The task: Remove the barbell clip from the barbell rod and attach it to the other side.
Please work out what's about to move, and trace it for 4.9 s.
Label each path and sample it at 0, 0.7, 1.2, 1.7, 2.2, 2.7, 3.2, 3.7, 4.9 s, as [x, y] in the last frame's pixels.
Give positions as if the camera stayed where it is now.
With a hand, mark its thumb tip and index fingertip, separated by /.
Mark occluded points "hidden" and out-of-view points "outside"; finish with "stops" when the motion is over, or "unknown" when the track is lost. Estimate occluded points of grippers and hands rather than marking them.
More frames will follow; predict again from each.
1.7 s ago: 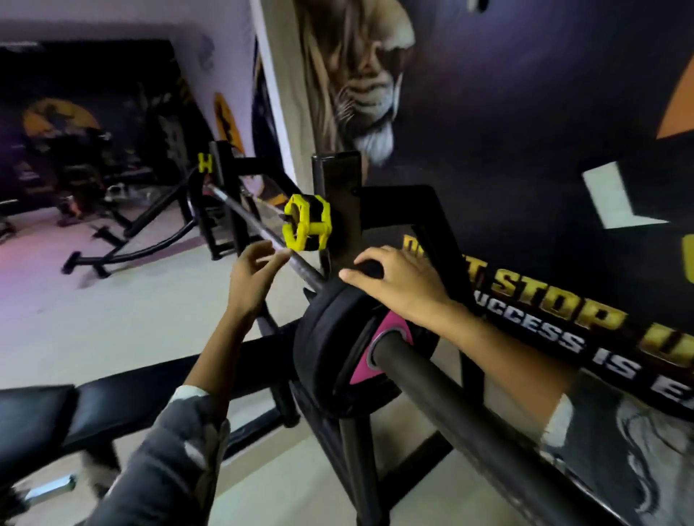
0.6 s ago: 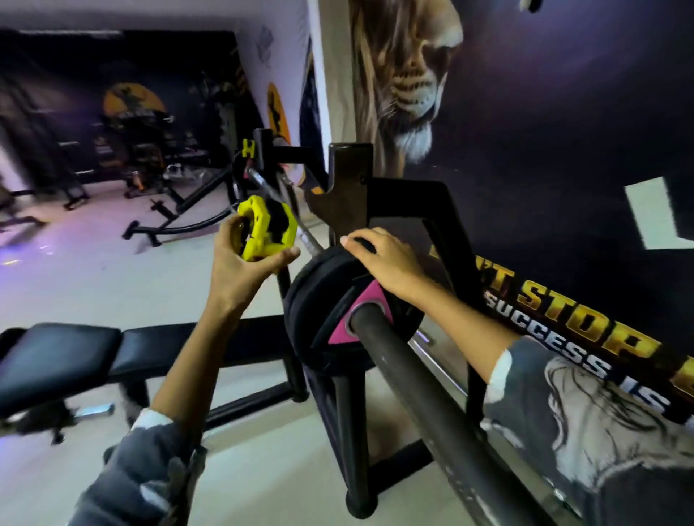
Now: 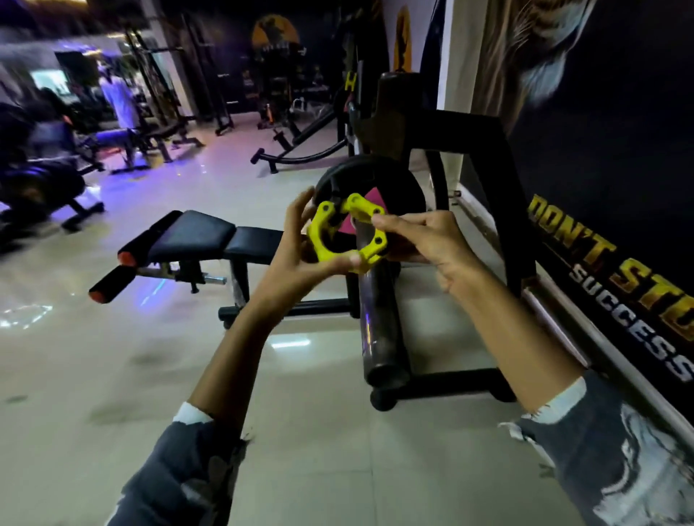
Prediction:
yellow barbell clip: [348, 232] [385, 402] [377, 273] [368, 223] [369, 220] [367, 220] [367, 225] [367, 225] hidden
left hand: [358, 257]/[327, 196] [361, 433]/[355, 367] [352, 299]/[346, 269] [366, 197]/[354, 227] [353, 193]/[348, 215] [346, 214]/[350, 229] [349, 255]/[343, 244] [361, 389]/[344, 346] outside
right hand: [371, 225]/[372, 232] [418, 423]/[423, 357] [402, 295]/[402, 272] [391, 238]/[387, 232] [388, 224]/[404, 202] [379, 216]/[399, 164] [398, 247]/[412, 220] [417, 392]/[433, 346] outside

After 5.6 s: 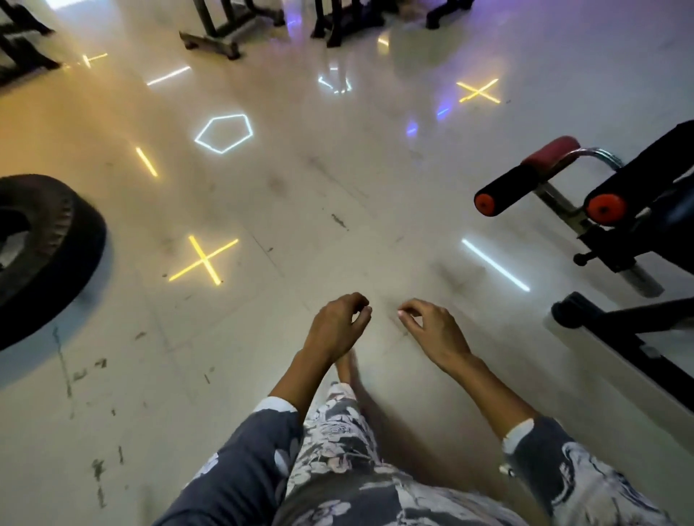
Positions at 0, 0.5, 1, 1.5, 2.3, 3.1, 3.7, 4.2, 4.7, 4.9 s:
left hand: [368, 307]/[366, 305] [390, 124]/[389, 130] [471, 22]/[471, 26] outside outside outside unknown
right hand: [399, 312]/[399, 315] [411, 129]/[411, 133] [484, 34]/[482, 41] outside outside outside outside unknown

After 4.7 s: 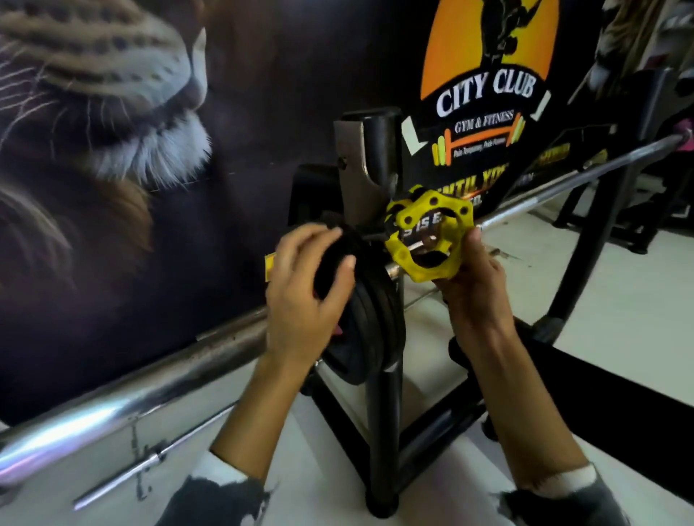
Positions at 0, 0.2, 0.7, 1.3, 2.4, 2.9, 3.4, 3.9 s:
yellow barbell clip: [428, 234] [450, 279] [414, 471] outside [158, 380] [295, 309] stops
left hand: [349, 255]/[337, 231] [420, 317]/[404, 286] [381, 483]/[390, 455] outside [137, 372]/[179, 341] [273, 299]/[290, 233] [280, 300]/[306, 214] [280, 299]/[303, 215]
right hand: [467, 225]/[432, 224] [489, 279]/[457, 264] [467, 510]/[474, 461] outside [132, 416]/[179, 400] [296, 338]/[328, 326] [277, 274]/[318, 311] [322, 323]/[291, 338]

